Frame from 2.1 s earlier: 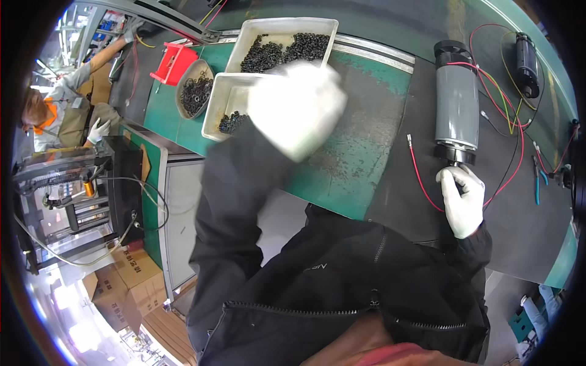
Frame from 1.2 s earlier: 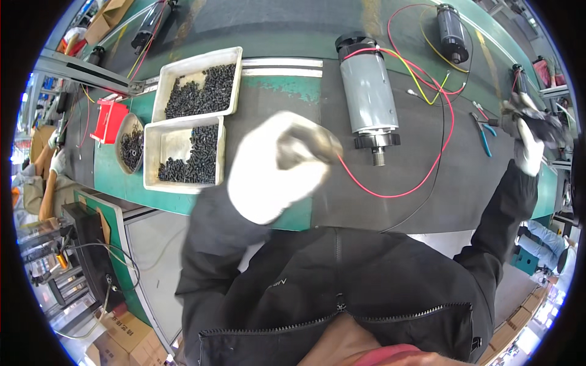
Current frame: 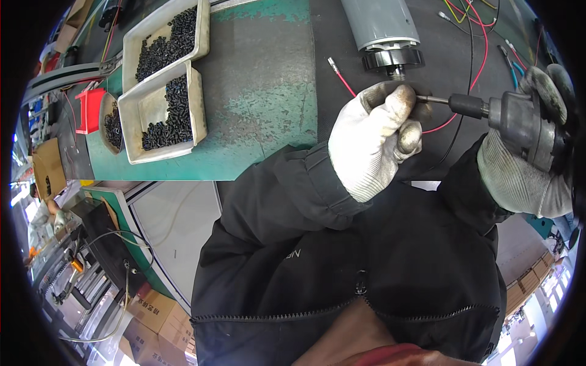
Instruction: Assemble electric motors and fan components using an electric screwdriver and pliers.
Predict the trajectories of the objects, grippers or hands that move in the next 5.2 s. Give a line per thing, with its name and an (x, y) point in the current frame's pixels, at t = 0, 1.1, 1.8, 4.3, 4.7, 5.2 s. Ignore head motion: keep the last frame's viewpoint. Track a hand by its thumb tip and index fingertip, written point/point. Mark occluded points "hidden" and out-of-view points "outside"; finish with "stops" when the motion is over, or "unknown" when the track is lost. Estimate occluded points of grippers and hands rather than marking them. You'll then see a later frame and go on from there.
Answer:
grey and black power screwdriver: (526, 124) (514, 109) (460, 99) (498, 87) (465, 90) (488, 153)
left hand: (404, 92)/(419, 90) (410, 103)/(422, 105) (412, 85)/(423, 110) (167, 89)/(163, 90) (187, 118)/(217, 102) (374, 104)/(390, 95)

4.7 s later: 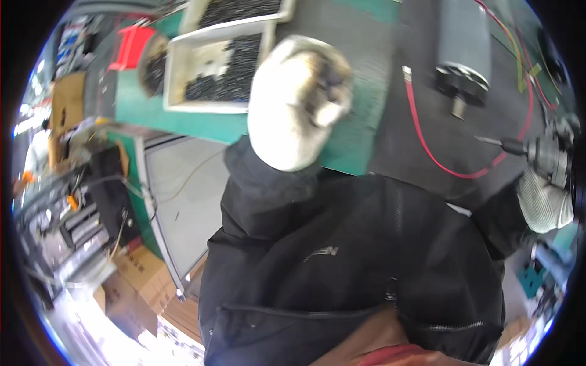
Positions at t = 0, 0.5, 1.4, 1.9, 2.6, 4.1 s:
grey and black power screwdriver: (551, 157) (563, 201) (553, 193) (547, 152) (535, 139) hidden
left hand: (300, 60)/(330, 62) (459, 131)/(470, 129) (464, 137)/(476, 139) (467, 110)/(479, 121) (479, 126)/(475, 134) (438, 140)/(442, 106)

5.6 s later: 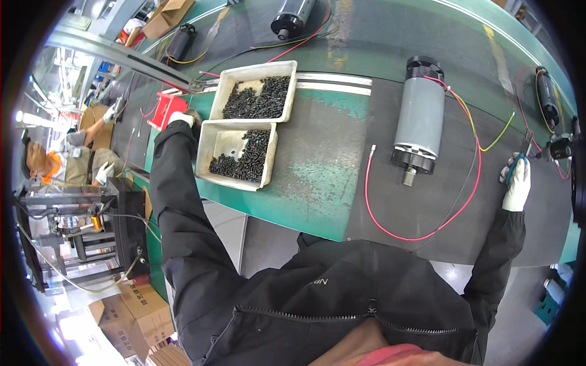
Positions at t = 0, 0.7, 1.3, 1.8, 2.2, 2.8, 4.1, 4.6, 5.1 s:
grey electric motor with red and yellow-green wires: (419, 117) (419, 117) (419, 117) (419, 117) (422, 117) (466, 174) (451, 212) (473, 66) (514, 69)
blue-handled pliers: (517, 162) (521, 157) (459, 185) (457, 178) (489, 105) (536, 182) hidden hidden hidden
left hand: (190, 118)/(184, 120) (171, 122)/(172, 120) (390, 168)/(396, 158) (383, 172)/(390, 159) (422, 80)/(405, 61) (460, 232)/(476, 101) (449, 258)/(470, 203) (437, 202)/(433, 173) (397, 193)/(405, 186)
right hand: (521, 159)/(515, 154) (520, 159)/(517, 149) (471, 198)/(461, 154) (477, 194)/(460, 148) (485, 106)/(478, 96) (508, 208)/(511, 155) (498, 207)/(517, 185) (473, 59)/(469, 59) (349, 15)/(348, 26)

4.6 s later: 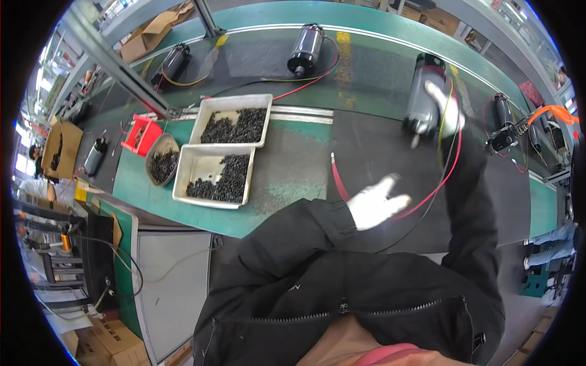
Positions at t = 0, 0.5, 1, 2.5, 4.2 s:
grey electric motor with red and yellow-green wires: (426, 94) (459, 91) (459, 91) (459, 91) hidden
grey electric motor with red and yellow wires: (306, 49) (306, 49) (315, 42) (372, 142) (372, 142)
grey and black power screwdriver: (504, 138) (504, 138) (504, 138) (509, 147) (447, 178)
left hand: (403, 201)/(396, 181) (368, 199)/(373, 194) (355, 173)/(353, 159) (235, 106)/(234, 99) (373, 182)/(379, 184)
right hand: (426, 89)/(422, 90) (328, 55)/(324, 64) (305, 57)/(307, 64) (504, 149)/(512, 137) (492, 163)/(477, 135)

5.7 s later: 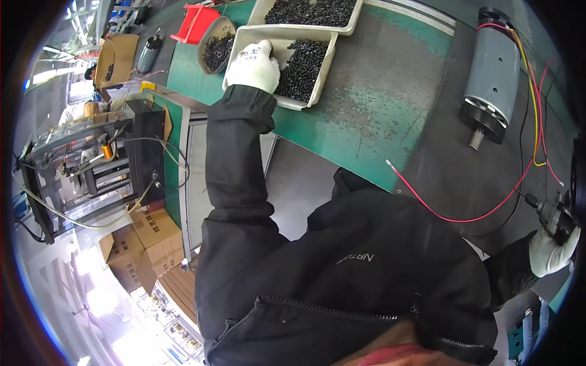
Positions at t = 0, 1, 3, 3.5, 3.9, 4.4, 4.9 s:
grey and black power screwdriver: (555, 218) (554, 243) hidden hidden (563, 242) (558, 233) (558, 229)
left hand: (277, 55)/(269, 49) (494, 166)/(483, 193) (487, 194)/(470, 209) (493, 182)/(488, 198) (491, 173)/(504, 183) (489, 166)/(505, 170) (490, 171)/(506, 170)

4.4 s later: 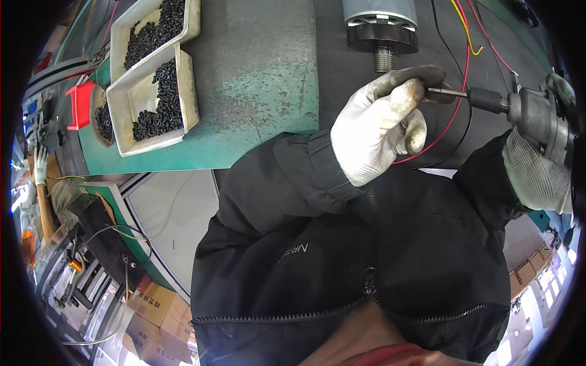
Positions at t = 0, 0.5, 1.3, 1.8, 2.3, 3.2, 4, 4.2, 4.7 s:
grey and black power screwdriver: (538, 114) (536, 111) (529, 113) (537, 117) (545, 121) (532, 114) (518, 117) (512, 118) (526, 118)
left hand: (408, 83)/(434, 75) (413, 87)/(435, 74) (416, 89)/(429, 81) (412, 91)/(425, 104) (397, 91)/(417, 119) (383, 79)/(417, 79) (404, 96)/(422, 134) (401, 103)/(413, 154) (390, 85)/(424, 95)

